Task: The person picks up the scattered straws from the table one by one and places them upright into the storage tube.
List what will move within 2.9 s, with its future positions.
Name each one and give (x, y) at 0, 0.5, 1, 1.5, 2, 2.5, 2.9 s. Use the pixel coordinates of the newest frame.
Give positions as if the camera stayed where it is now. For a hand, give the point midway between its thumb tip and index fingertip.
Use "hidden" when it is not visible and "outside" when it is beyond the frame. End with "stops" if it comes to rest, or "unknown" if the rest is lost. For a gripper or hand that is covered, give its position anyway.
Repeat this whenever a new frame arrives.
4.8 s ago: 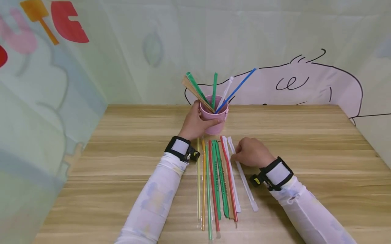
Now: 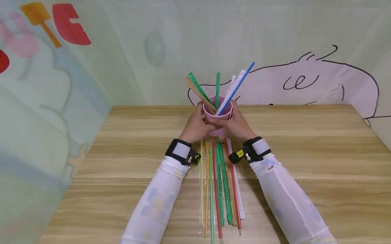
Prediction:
yellow straw: (202, 183) (202, 183) (200, 184) (190, 178) (180, 154) (179, 108) (176, 88)
left hand: (206, 113) (194, 129) (192, 150) (184, 144) (168, 122) (158, 87) (149, 70)

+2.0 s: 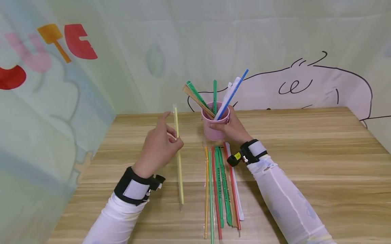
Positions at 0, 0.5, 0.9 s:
yellow straw: (179, 156) (176, 112) (173, 94)
left hand: (169, 126) (158, 94) (149, 80)

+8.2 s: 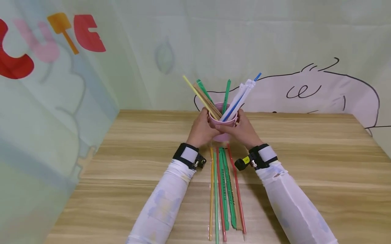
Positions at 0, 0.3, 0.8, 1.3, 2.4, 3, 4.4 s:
orange straw: (212, 192) (212, 192) (212, 192) (212, 192) (176, 133) (197, 87) (201, 101)
left hand: (212, 118) (212, 119) (207, 126) (205, 168) (169, 123) (189, 86) (219, 116)

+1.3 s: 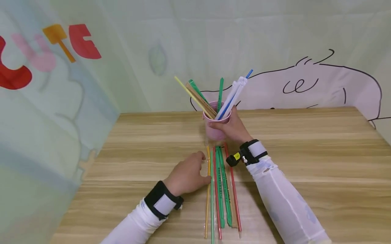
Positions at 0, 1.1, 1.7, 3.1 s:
orange straw: (208, 191) (168, 133) (186, 87) (194, 100)
left hand: (200, 167) (161, 123) (179, 87) (212, 115)

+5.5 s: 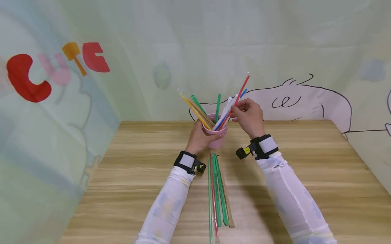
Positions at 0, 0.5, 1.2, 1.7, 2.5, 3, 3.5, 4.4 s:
red straw: (235, 102) (235, 110) stops
light green straw: (210, 201) (210, 201) (210, 201) (210, 201) (210, 201) (202, 203) (194, 185) (191, 111)
left hand: (209, 125) (210, 125) (208, 126) (202, 133) (199, 171) (197, 174) (188, 162) (184, 108)
right hand: (226, 107) (220, 120) (216, 124) (211, 128) stops

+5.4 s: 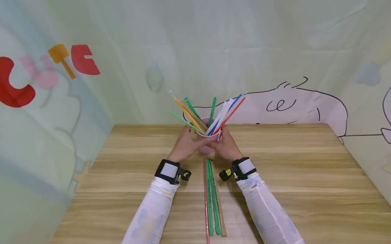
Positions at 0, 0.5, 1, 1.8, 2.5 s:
brown paper-wrapped straw: (219, 199) (219, 199) (219, 199) (219, 199) (228, 195)
right hand: (202, 131) (204, 132) (203, 132) (209, 178) (217, 180)

